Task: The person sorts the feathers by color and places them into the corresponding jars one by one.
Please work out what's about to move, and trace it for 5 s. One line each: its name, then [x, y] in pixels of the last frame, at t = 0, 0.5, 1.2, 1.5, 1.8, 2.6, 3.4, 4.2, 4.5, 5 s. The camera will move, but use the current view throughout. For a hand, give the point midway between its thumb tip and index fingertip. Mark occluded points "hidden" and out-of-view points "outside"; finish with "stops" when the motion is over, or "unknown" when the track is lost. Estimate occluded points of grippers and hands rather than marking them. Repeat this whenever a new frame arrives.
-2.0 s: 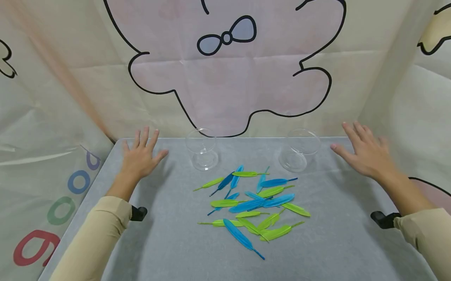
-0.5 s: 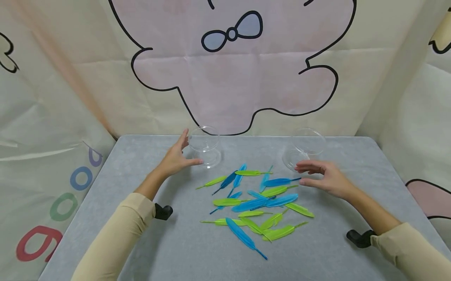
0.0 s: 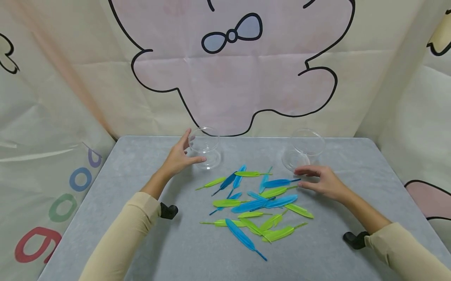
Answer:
blue feather: [278, 183] [278, 183] [278, 181] [279, 181] [279, 180] [266, 161] [250, 137] [228, 135] [218, 138] [213, 146]
right hand: [300, 179] [298, 180] [296, 183] [297, 183] [297, 183] [287, 165] [273, 138] [245, 129] [234, 132] [222, 137]

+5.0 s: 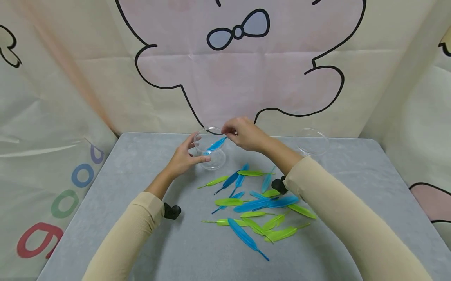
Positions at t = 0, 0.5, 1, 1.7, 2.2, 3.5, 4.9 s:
blue feather: [217, 144] [217, 157] stops
small light blue feather: [267, 182] [267, 182] [267, 182] [267, 182] [267, 182] [262, 177] [263, 170]
right hand: [226, 136] [221, 139] [247, 142] [270, 162] [275, 169] [279, 174] [279, 172]

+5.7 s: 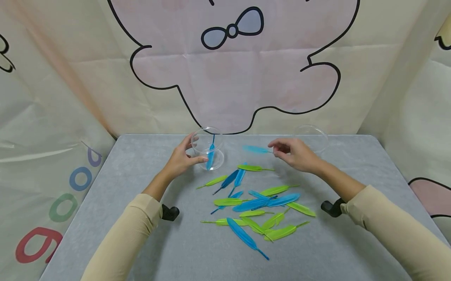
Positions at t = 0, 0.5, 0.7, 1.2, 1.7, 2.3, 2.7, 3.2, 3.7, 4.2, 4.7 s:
small light blue feather: [257, 150] [248, 135] [243, 129] [226, 134] [214, 136] [212, 143] [213, 159] stops
right hand: [275, 151] [268, 135] [262, 129] [245, 129] [230, 129] [219, 133] [220, 134] [246, 141] [271, 160] [295, 179] [297, 187]

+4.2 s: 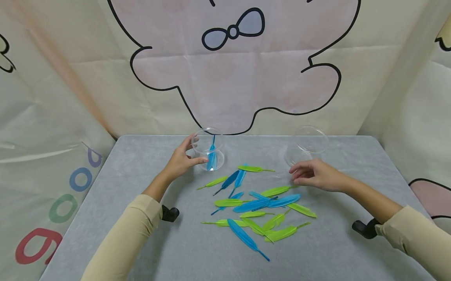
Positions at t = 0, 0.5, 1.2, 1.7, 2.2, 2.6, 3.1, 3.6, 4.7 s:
blue feather: [283, 201] [283, 201] [282, 202] [281, 202] [279, 193] [277, 184] [270, 173] [258, 160] [235, 123]
right hand: [295, 180] [298, 188] [297, 193] [296, 193] [294, 180] [289, 170] [281, 157] [269, 143] [251, 104]

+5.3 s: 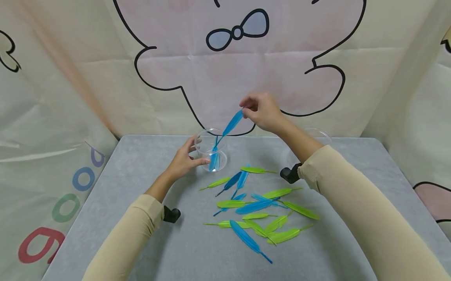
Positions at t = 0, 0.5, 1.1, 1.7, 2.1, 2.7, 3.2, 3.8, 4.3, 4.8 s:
blue feather: [231, 126] [223, 135] [218, 145] stops
right hand: [244, 108] [234, 120] [225, 132] [231, 137] [247, 153] [270, 177] [276, 193] stops

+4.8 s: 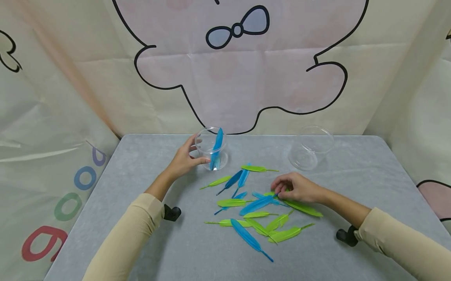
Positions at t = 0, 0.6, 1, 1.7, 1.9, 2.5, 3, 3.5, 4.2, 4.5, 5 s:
blue feather: [259, 204] [259, 193] [256, 179] [248, 145] [244, 138] [232, 127] [223, 131] [219, 140] [219, 151] stops
right hand: [279, 195] [277, 177] [277, 164] [270, 128] [266, 121] [252, 111] [240, 117] [233, 126] [225, 133] [232, 133] [248, 157]

